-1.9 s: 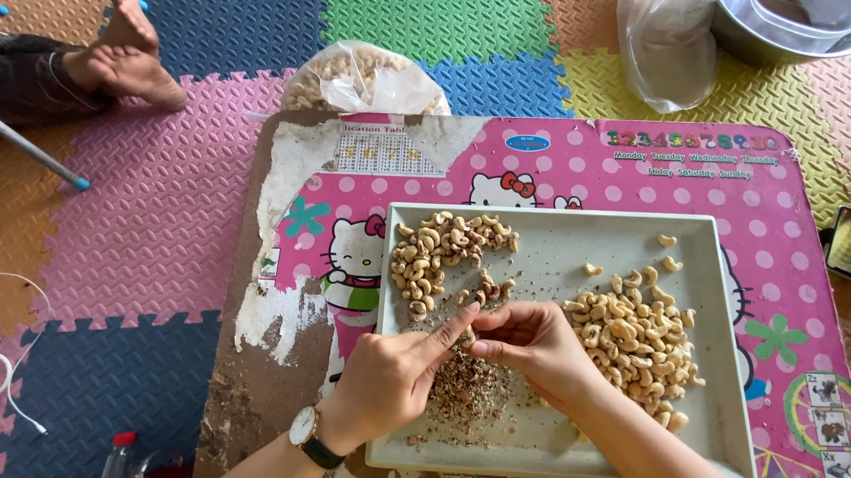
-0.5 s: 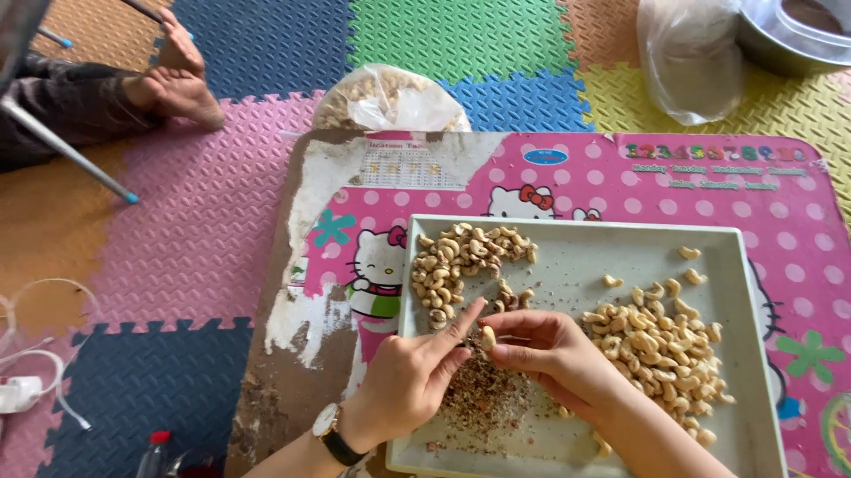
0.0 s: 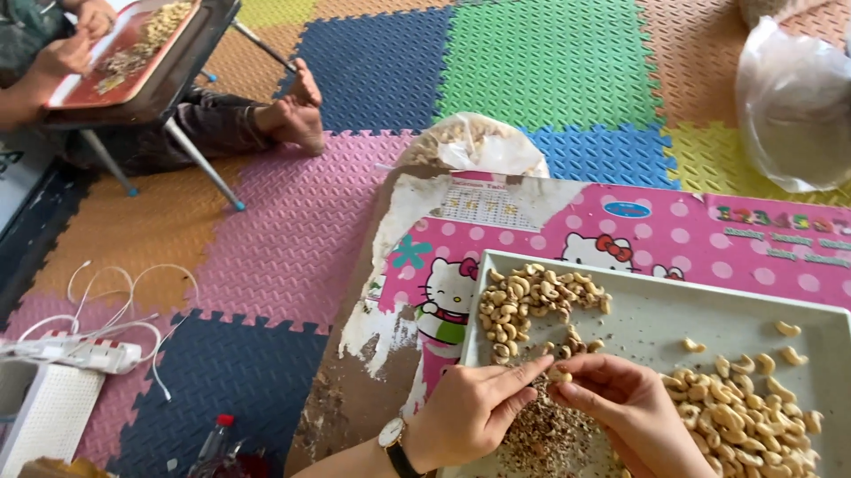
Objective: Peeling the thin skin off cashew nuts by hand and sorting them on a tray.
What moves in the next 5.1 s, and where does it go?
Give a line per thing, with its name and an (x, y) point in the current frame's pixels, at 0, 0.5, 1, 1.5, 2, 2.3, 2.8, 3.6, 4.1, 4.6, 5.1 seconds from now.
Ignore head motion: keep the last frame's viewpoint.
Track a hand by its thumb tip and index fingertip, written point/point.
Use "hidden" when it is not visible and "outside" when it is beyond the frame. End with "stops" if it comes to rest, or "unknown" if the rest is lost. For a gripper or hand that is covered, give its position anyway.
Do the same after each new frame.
small dark peeling knife: hidden hidden (521, 372) (516, 379) (529, 379) (539, 374) (544, 384) (541, 387) (541, 387) (537, 391) (533, 395)
left hand: (532, 394)/(549, 355) (538, 391)/(552, 348) (524, 391)/(554, 354) (520, 382)/(553, 359) (520, 385)/(554, 350) (534, 385)/(553, 346) (538, 391)/(557, 353) (522, 392)/(556, 361) (523, 390)/(557, 362) (526, 384)/(553, 352) (542, 404)/(538, 395)
right hand: (566, 394)/(557, 368) (564, 391)/(551, 369) (568, 391)/(563, 377) (565, 388)/(561, 380) (564, 393)/(554, 362) (558, 397)/(559, 367) (552, 398)/(562, 372) (553, 402)/(562, 374) (554, 404)/(563, 375) (590, 388)/(589, 360) (764, 430)/(762, 409)

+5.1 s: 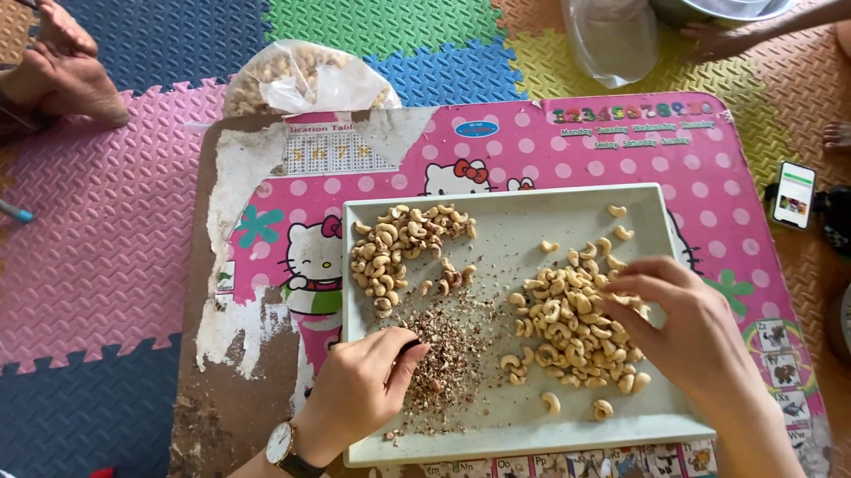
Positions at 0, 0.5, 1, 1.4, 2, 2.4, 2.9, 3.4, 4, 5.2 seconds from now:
small dark peeling knife: (411, 347) (413, 348) (397, 351) (408, 327) (407, 331) (410, 333) hidden hidden hidden hidden
cashew nut: hidden hidden (421, 255) (425, 310) (424, 320) (424, 321) (422, 319) (426, 316) (424, 318) (424, 329)
left hand: (421, 352)/(417, 344) (423, 357)/(418, 341) (411, 356)/(412, 318) (405, 344)/(408, 300) (404, 342)/(412, 298) (404, 344)/(414, 301) (395, 339)/(410, 303) (390, 342)/(399, 307) (403, 344)/(407, 297) (392, 352)/(413, 312)
right hand: (605, 308)/(602, 290) (433, 238)/(425, 228) (418, 266)/(413, 253) (434, 317)/(432, 312) (436, 329)/(424, 306) (438, 330)/(428, 307) (431, 328)/(426, 310) (437, 327)/(420, 300) (436, 326)/(423, 304) (433, 336)/(420, 314)

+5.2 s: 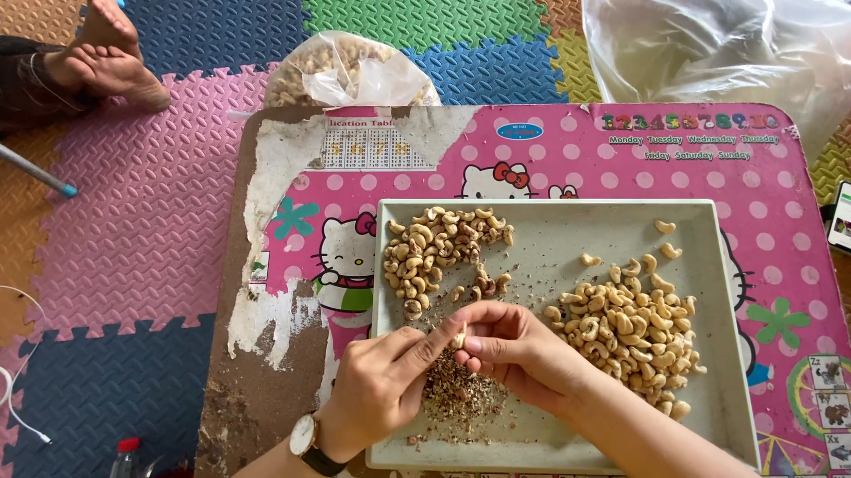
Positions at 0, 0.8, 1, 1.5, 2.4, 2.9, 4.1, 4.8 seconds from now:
small dark peeling knife: hidden (439, 341) (440, 342) hidden hidden hidden hidden (415, 337)
left hand: (424, 360)/(450, 322) (442, 355)/(442, 304) (442, 354)/(442, 304) (443, 354)/(445, 309) (440, 352)/(446, 304) (421, 345)/(448, 306) (435, 346)/(450, 298) (421, 339)/(448, 308)

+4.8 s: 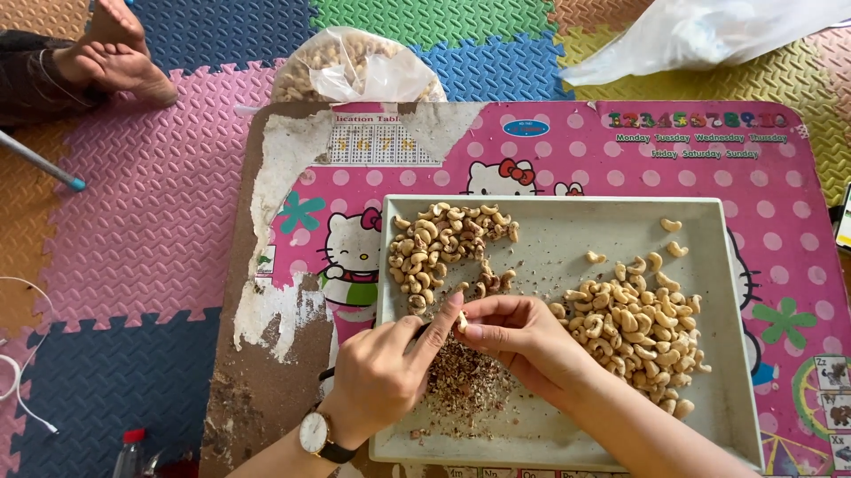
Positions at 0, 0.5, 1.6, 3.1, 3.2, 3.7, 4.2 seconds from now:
left hand: (426, 333)/(454, 302) (443, 342)/(458, 294) (444, 347)/(460, 295) (432, 346)/(460, 306) (433, 341)/(459, 306) (436, 341)/(442, 283) (434, 335)/(430, 279)

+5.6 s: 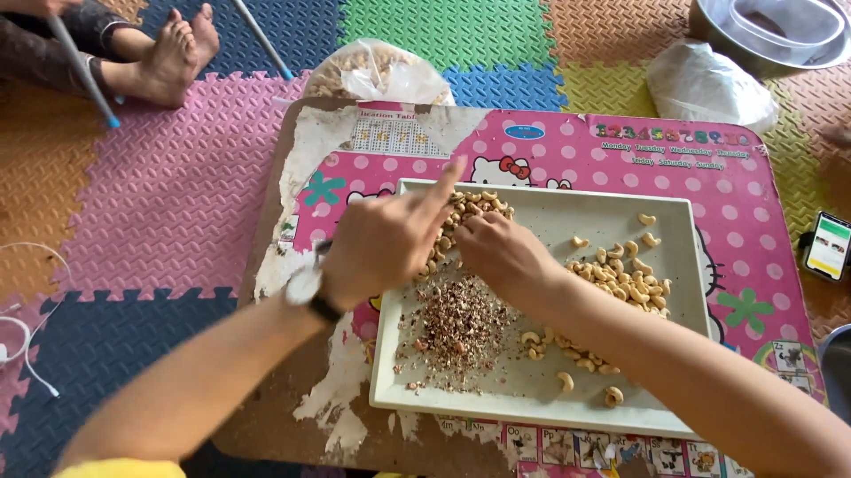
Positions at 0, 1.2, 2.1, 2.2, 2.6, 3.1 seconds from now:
left hand: (452, 211)/(459, 161) (469, 285)/(485, 247) (454, 287)/(483, 257) (450, 286)/(482, 256) (453, 286)/(484, 255) (463, 283)/(483, 251)
right hand: (479, 258)/(466, 242) (495, 276)/(482, 260) (491, 282)/(488, 268) (491, 283)/(486, 270) (493, 282)/(490, 269) (491, 286)/(475, 267)

